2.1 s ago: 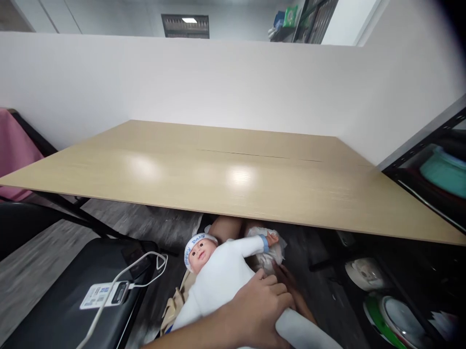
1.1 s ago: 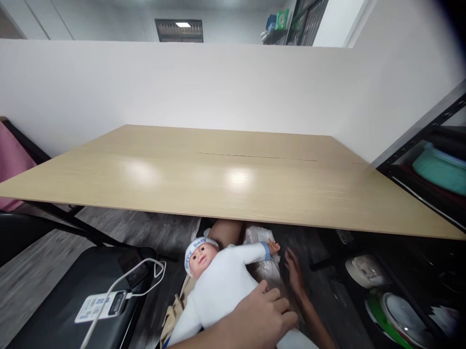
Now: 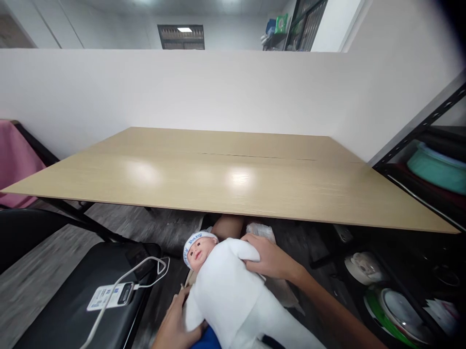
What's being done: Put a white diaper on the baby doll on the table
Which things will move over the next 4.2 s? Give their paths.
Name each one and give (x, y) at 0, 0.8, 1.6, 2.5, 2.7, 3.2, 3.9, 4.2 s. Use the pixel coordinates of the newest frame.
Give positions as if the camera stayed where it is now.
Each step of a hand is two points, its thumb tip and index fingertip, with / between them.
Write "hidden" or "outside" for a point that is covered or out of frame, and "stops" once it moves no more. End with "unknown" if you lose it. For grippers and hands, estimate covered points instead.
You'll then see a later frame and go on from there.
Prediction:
baby doll in white outfit: (232, 293) (259, 212) (250, 173) (244, 151) stops
left hand: (202, 318)/(197, 288) (223, 207)/(224, 188) (222, 171)/(216, 168) (216, 151)/(213, 146) (215, 151)/(212, 147) stops
right hand: (251, 263)/(243, 251) (288, 208)/(292, 206) (271, 173)/(276, 173) (266, 152)/(268, 149) (268, 153)/(269, 147) stops

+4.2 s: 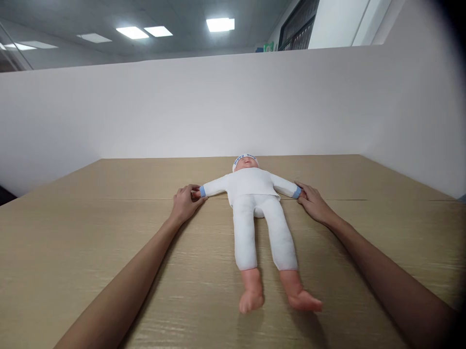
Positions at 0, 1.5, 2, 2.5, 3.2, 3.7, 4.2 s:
baby doll in white outfit: (252, 186) (258, 195) stops

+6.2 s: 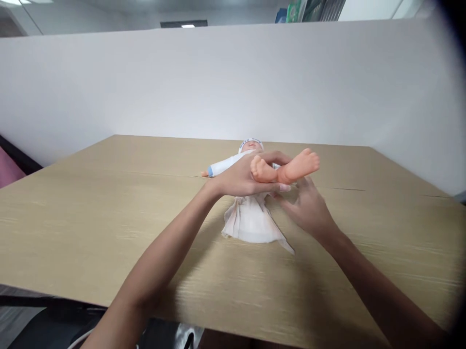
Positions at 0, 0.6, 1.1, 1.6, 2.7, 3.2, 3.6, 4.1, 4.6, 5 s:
baby doll in white outfit: (249, 163) (252, 174) stops
white diaper: hidden (253, 219) (253, 219) (253, 219) (253, 193) (258, 198) (256, 203) (256, 206) (253, 199) (246, 205)
left hand: (291, 192)/(299, 171) (222, 235)/(240, 221) (217, 226)/(244, 223) (246, 243)/(246, 216) (243, 169)/(237, 180) (251, 174)/(255, 172) (281, 194)/(274, 182) (277, 193)/(272, 177) (225, 186)/(223, 182) (219, 197)/(208, 200)

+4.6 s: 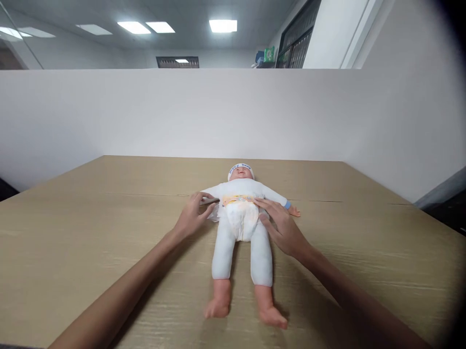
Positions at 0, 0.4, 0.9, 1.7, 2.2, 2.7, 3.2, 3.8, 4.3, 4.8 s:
left hand: (215, 204)/(213, 200) (209, 215)/(198, 219) (235, 188)/(232, 199) (240, 259)/(235, 257) (238, 242)/(234, 242) (236, 241)/(236, 240) (236, 236)/(227, 226) (240, 237)/(236, 231) (237, 233)/(233, 228) (235, 233)/(233, 231)
right hand: (261, 215)/(253, 202) (227, 204)/(234, 203) (232, 198)/(238, 206) (254, 258)/(257, 259) (249, 246)/(253, 250) (246, 250)/(246, 241) (249, 240)/(254, 235) (246, 249)/(247, 239) (251, 235)/(260, 231) (251, 237)/(253, 239)

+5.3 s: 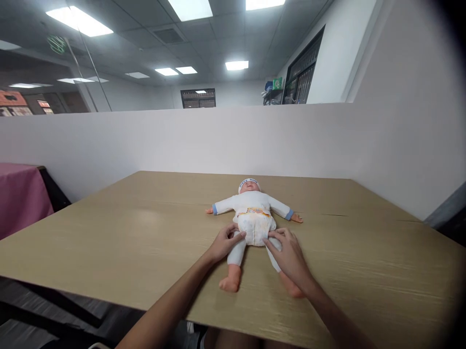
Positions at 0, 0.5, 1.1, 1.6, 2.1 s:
baby doll in white outfit: (252, 205) (252, 205) (253, 205) outside outside
white diaper: (254, 227) (255, 226) (255, 230) outside outside
left hand: (246, 233)/(247, 231) (229, 213)/(227, 205) (234, 208)/(228, 206) outside unknown
right hand: (266, 237)/(266, 237) (284, 219)/(286, 209) (274, 210)/(276, 210) outside/(319, 319) outside

